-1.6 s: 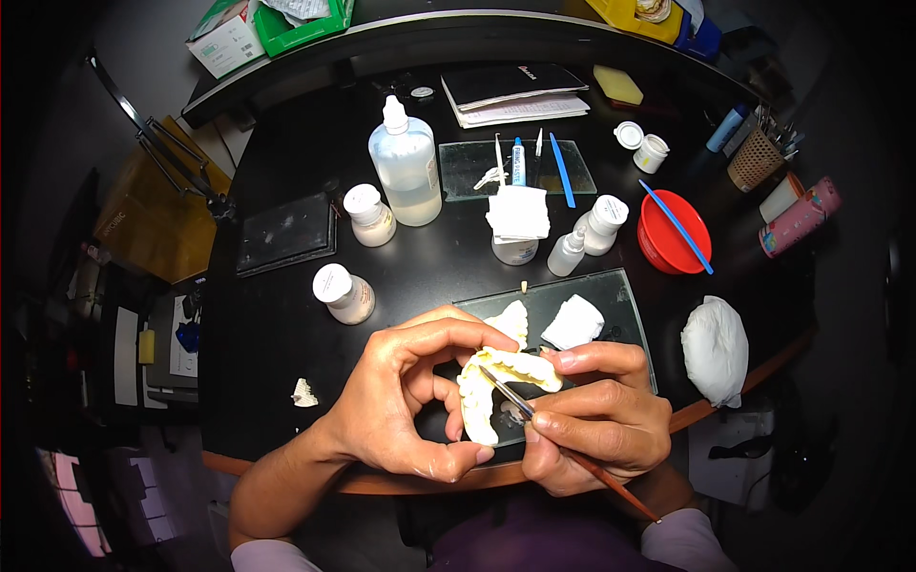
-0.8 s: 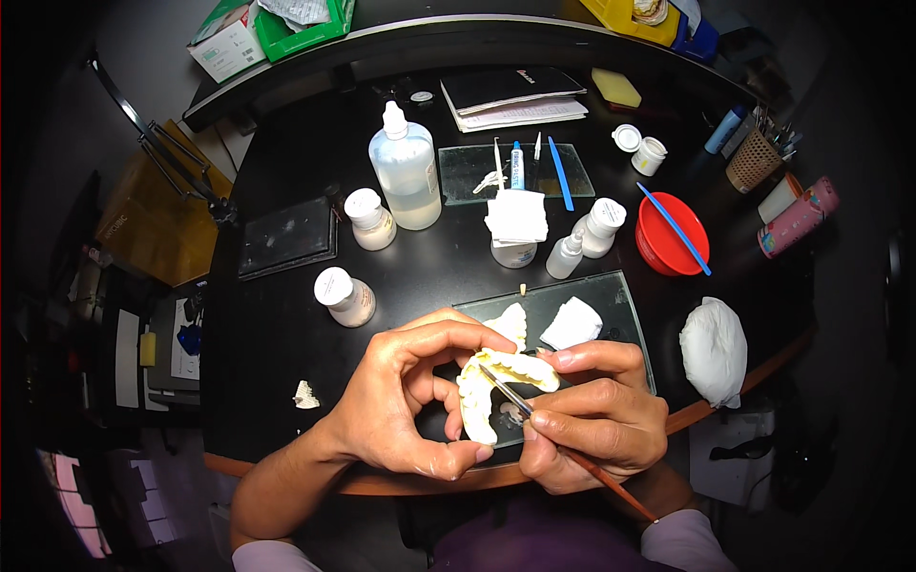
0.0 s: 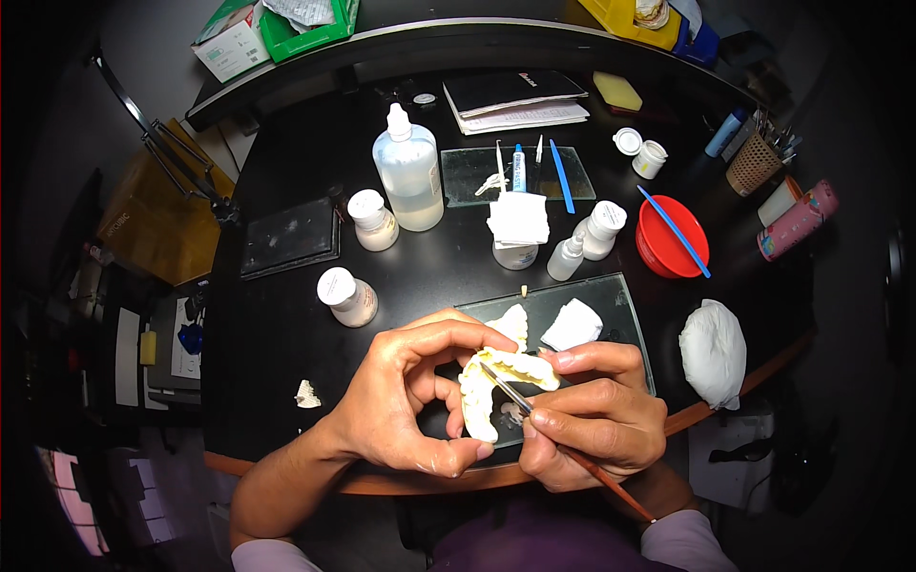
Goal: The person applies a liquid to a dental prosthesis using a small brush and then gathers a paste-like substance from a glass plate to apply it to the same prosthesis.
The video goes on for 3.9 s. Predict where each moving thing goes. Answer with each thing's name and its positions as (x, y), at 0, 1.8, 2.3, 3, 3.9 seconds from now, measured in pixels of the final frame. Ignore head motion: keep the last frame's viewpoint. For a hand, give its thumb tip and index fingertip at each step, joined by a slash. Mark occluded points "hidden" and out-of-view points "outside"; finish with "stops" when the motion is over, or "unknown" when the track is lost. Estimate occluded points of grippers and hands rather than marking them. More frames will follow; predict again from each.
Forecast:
small brush with reddish-brown handle: (570, 450) (566, 450) (569, 452) (583, 444) (605, 441)
right hand: (525, 423)/(531, 418) (525, 422)/(527, 418) (534, 422)/(535, 417) (542, 419)/(550, 413) (558, 420)/(564, 410)

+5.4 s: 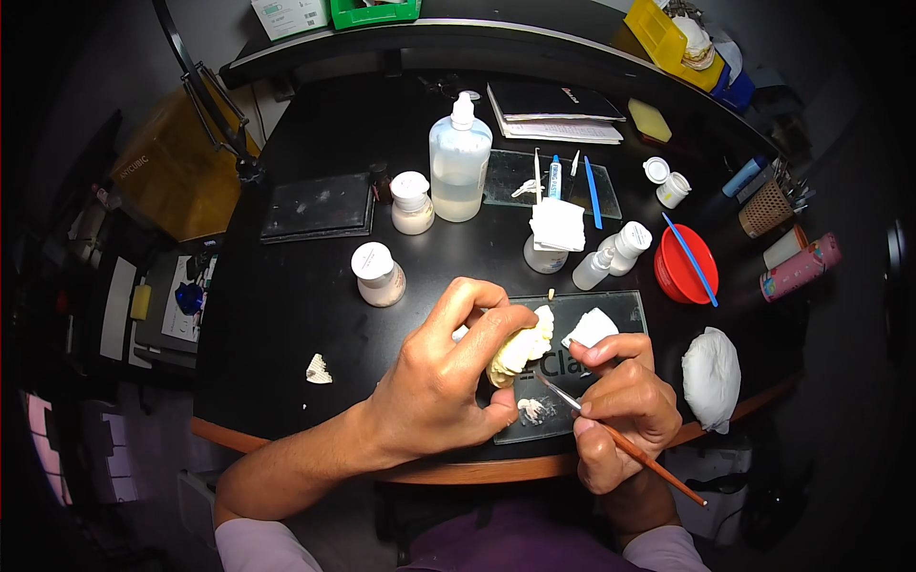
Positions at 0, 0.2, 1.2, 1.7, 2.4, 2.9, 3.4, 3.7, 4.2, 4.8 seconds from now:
pale yellow dental arch model: (515, 355) (513, 352) (500, 319) (506, 330) (514, 337) (514, 334) (518, 367) (525, 372) stops
small brush with reddish-brown handle: (623, 442) (626, 441) (652, 454) (589, 465) (601, 467) (601, 465) (602, 452) (586, 448) stops
left hand: (505, 380)/(532, 319) (508, 384)/(531, 319) (495, 389)/(496, 275) (519, 399)/(503, 277) (499, 435)/(520, 294) (493, 425)/(522, 298) (495, 446)/(532, 337) (499, 451)/(537, 346) stops
right hand: (577, 418)/(586, 409) (581, 417)/(592, 411) (629, 436)/(636, 433) (567, 449)/(573, 448) (567, 446)/(573, 441) (568, 443)/(573, 439) (567, 439)/(594, 419) (550, 424)/(567, 418) (542, 427)/(559, 421) (544, 427)/(559, 423)

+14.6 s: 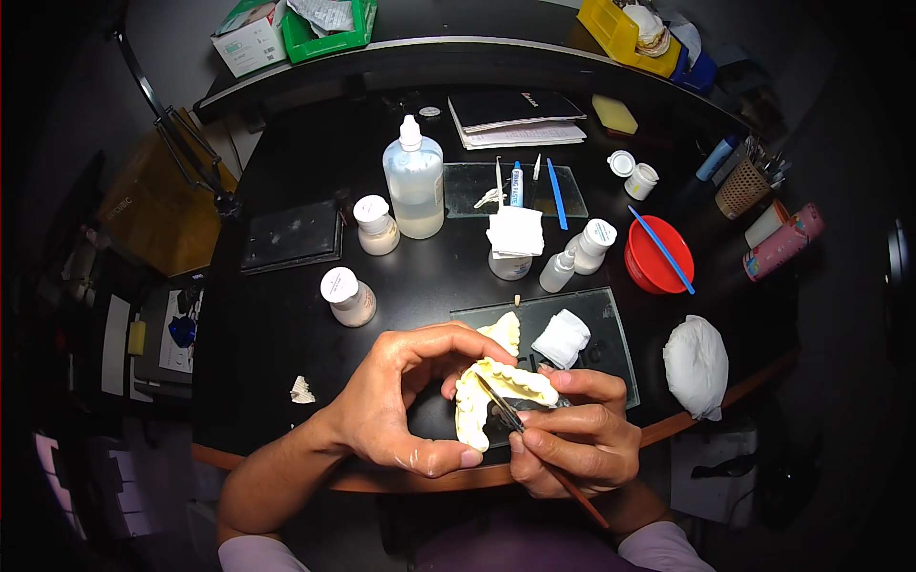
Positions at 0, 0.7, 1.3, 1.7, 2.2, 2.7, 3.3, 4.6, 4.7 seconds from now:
pale yellow dental arch model: (484, 385) (479, 381) (478, 374) (490, 374) (491, 380) (488, 358) (494, 382) (490, 389) (489, 390)
small brush with reddish-brown handle: (545, 455) (649, 451) (754, 311) (758, 397) (572, 460) (575, 484) (560, 454) (550, 459) (549, 459)
left hand: (465, 466)/(500, 364) (460, 451)/(498, 355) (467, 443)/(495, 347) (481, 445)/(506, 346) (483, 451)/(507, 350) (487, 425)/(496, 337) (479, 462)/(505, 358) (470, 464)/(504, 367) (472, 463)/(505, 367)
right hand: (512, 436)/(520, 432) (618, 412)/(647, 418) (721, 288)/(724, 291) (740, 373)/(743, 376) (539, 449)/(555, 435) (549, 483)/(560, 487) (530, 439)/(540, 433) (512, 454)/(527, 444) (512, 455)/(526, 443)

